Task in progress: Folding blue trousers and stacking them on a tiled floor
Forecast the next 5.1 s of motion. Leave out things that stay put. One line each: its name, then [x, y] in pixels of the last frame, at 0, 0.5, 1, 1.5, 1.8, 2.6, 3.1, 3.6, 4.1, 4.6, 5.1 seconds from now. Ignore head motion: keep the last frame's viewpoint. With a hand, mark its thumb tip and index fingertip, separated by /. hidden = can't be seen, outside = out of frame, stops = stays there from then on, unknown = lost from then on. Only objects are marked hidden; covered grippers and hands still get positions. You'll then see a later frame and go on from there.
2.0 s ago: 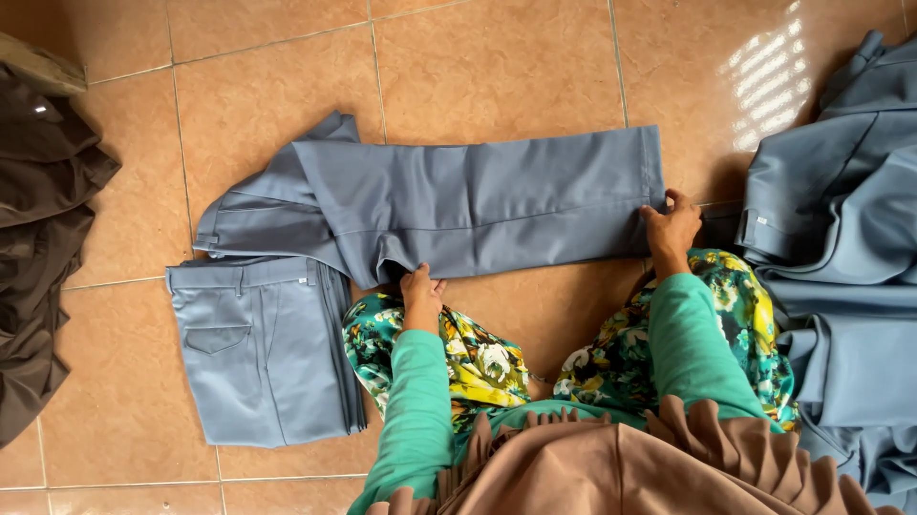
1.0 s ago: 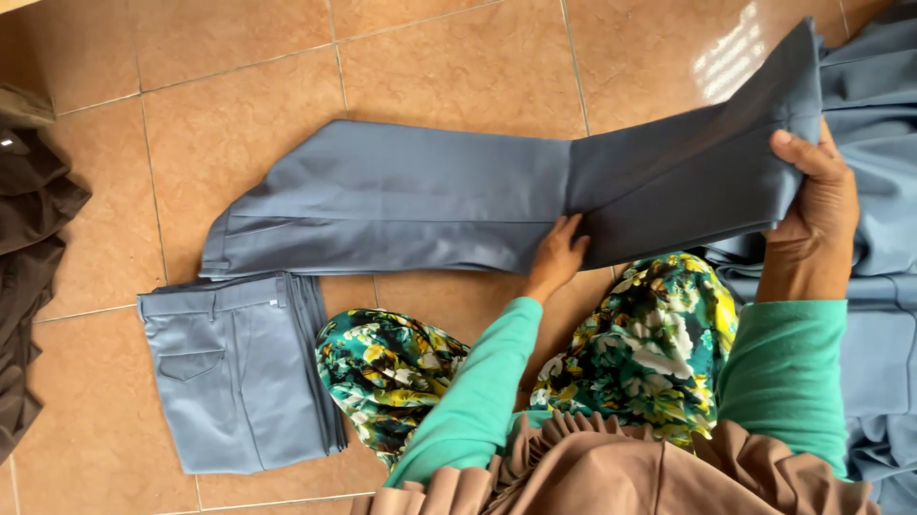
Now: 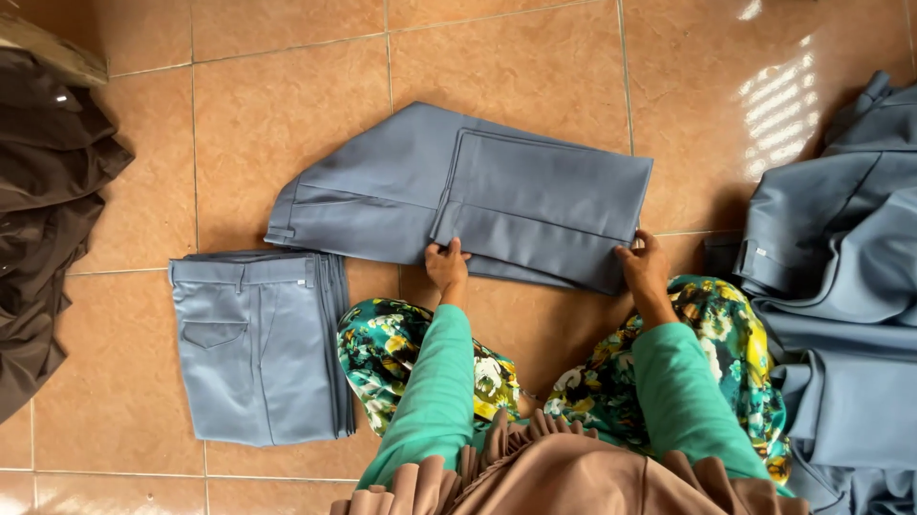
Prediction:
blue trousers: [466, 200] [500, 203] [565, 223] [544, 225] [547, 229] [445, 258] [501, 241] [509, 252] [417, 292] [256, 364] [268, 351]
left hand: [459, 236]/[445, 242] [501, 286]/[499, 242] [620, 331]/[607, 305] [508, 284]/[514, 284] [468, 250]/[442, 251] [482, 252]/[458, 221] [538, 309]/[532, 325] [502, 294]/[488, 289] [343, 326]/[335, 306] [255, 441]/[243, 450] [279, 431]/[242, 460]
right hand: [618, 244]/[636, 229] [664, 221]/[679, 197] [555, 197]/[578, 163] [557, 299]/[567, 262] [541, 332]/[552, 280] [534, 325]/[525, 316] [556, 324]/[563, 302] [580, 288]/[569, 295] [500, 201]/[500, 193] [317, 298]/[331, 264] [336, 286]/[339, 255]

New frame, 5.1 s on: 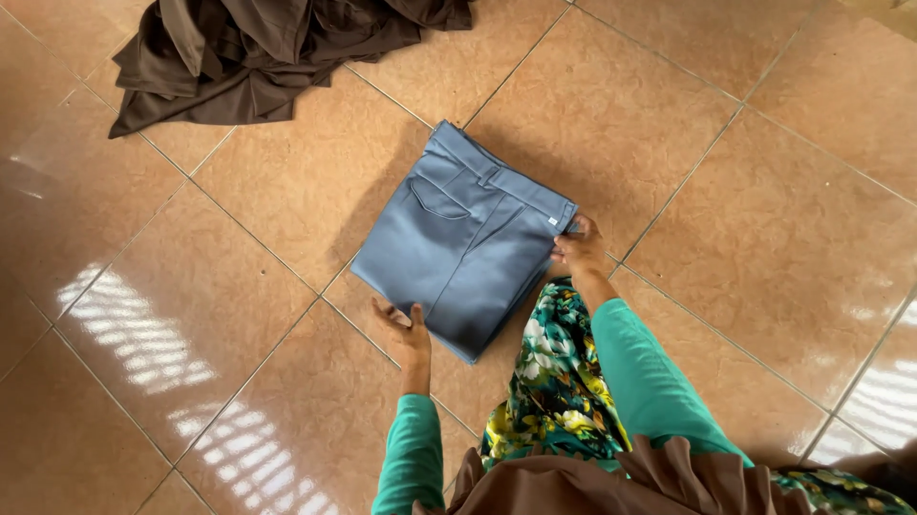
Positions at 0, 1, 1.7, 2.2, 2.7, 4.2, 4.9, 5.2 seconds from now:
blue trousers: [463, 239] [830, 315] stops
left hand: [417, 304]/[373, 300] [610, 256]/[596, 220] [722, 304]/[714, 264] [879, 427]/[887, 386] outside outside outside outside
right hand: [555, 236]/[573, 216] [631, 259]/[659, 227] [765, 319]/[804, 299] [896, 429]/outside outside outside outside outside

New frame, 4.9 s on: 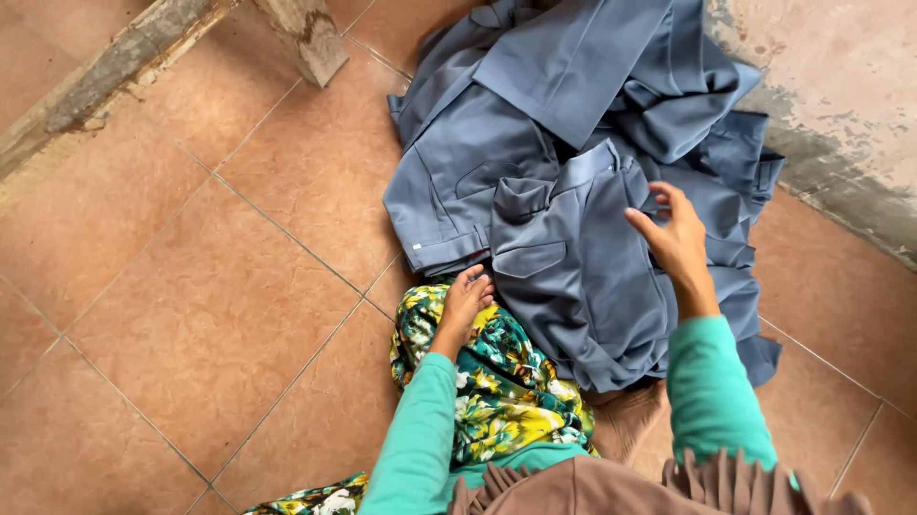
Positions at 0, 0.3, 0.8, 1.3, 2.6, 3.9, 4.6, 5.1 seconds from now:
blue trousers: [587, 265] [579, 259] [528, 257] [441, 266] [251, 364] [137, 422] [224, 440] [210, 441]
left hand: [485, 277]/[479, 266] [477, 281]/[476, 269] [397, 276]/[409, 250] [331, 243]/[357, 246] [180, 485]/[210, 477] outside/[60, 455] outside [218, 473]/[212, 462]
right hand: [627, 212]/[652, 186] [583, 226]/[599, 219] [420, 272]/[403, 240] [557, 323]/[555, 290] [330, 359]/[329, 354] [297, 269]/[291, 270] [359, 338]/[371, 314] [324, 344]/[334, 319]

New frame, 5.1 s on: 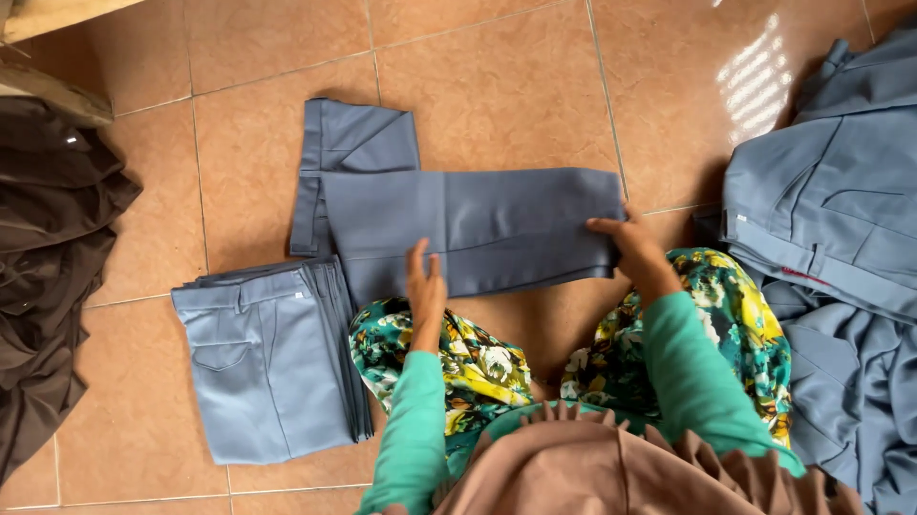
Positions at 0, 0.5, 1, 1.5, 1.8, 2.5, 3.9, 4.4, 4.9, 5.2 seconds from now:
blue trousers: [444, 222] [538, 198] [493, 188] [488, 198] [486, 195] [557, 200] [485, 247] [509, 196] [523, 210] [521, 234]
left hand: [431, 250]/[425, 237] [633, 222]/[638, 219] [516, 178]/[536, 186] [489, 231]/[471, 219] [482, 237]/[474, 214] [573, 234]/[584, 229] [448, 292]/[449, 292] [557, 227]/[543, 198] [509, 271]/[496, 283] [508, 282]/[488, 269]
right hand: [580, 222]/[598, 206] [758, 182]/[770, 133] [545, 199]/[560, 155] [645, 222]/[676, 195] [639, 221]/[655, 209] [597, 174]/[610, 142] [580, 303]/[553, 263] [535, 296]/[537, 285] [547, 297]/[546, 288] [589, 231]/[582, 241]

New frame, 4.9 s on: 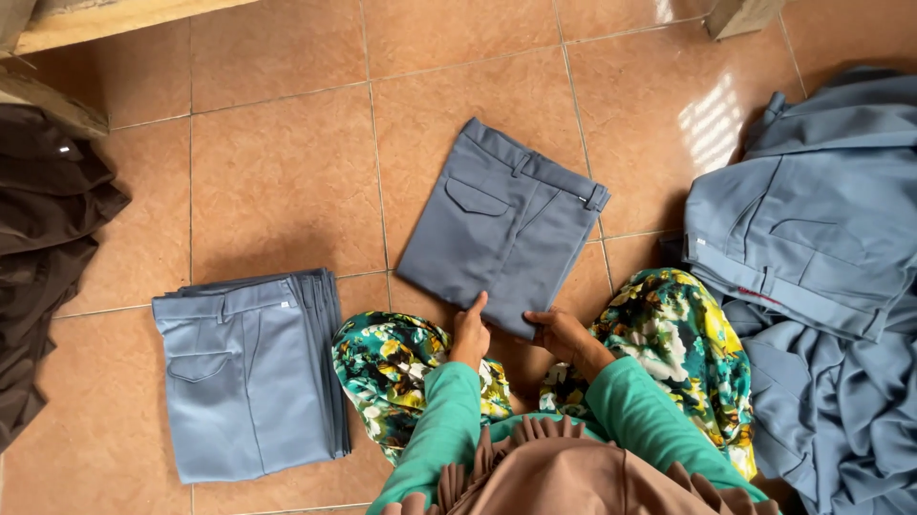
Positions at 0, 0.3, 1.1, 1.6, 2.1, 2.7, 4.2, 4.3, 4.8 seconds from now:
blue trousers: [502, 229] [495, 251] [156, 395] [211, 404] [251, 355] stops
left hand: [487, 285]/[474, 298] [485, 292]/[466, 282] [189, 459]/[174, 457] [272, 461]/[253, 476] [256, 426]/[209, 432] [289, 341]/[245, 334] [583, 244]/[567, 210] [620, 251]/[607, 216] [714, 297]/[719, 251]
right hand: [523, 312]/[522, 304] [562, 249]/[556, 260] [261, 262]/[284, 229] [292, 308]/[298, 265] [276, 331]/[252, 303] [299, 325]/[275, 295] [589, 240]/[611, 207] [620, 243]/[646, 212] [822, 298]/[866, 289]

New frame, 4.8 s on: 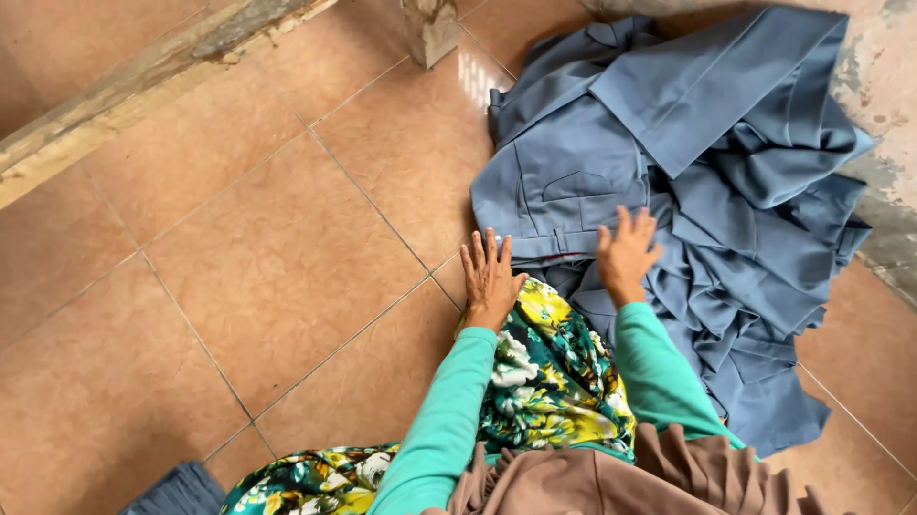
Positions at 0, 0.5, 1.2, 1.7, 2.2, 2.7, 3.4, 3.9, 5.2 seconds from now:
blue trousers: [573, 179] [554, 172] [491, 197] [390, 242] [376, 258] [320, 299] [291, 324] [297, 331] [281, 329]
left hand: [526, 276]/[507, 237] [499, 252]/[501, 234] [355, 284]/[358, 284] [202, 376]/[211, 379] [325, 327]/[351, 330] [212, 410]/[252, 397] [317, 333]/[346, 328] [303, 362]/[323, 359] [314, 350]/[321, 355]
right hand: [602, 228]/[622, 207] [569, 156]/[589, 126] [426, 285]/[403, 256] [371, 314]/[359, 307] [343, 338]/[338, 334] [386, 311]/[375, 309] [371, 326]/[357, 318] [434, 251]/[460, 261] [411, 308]/[396, 290]

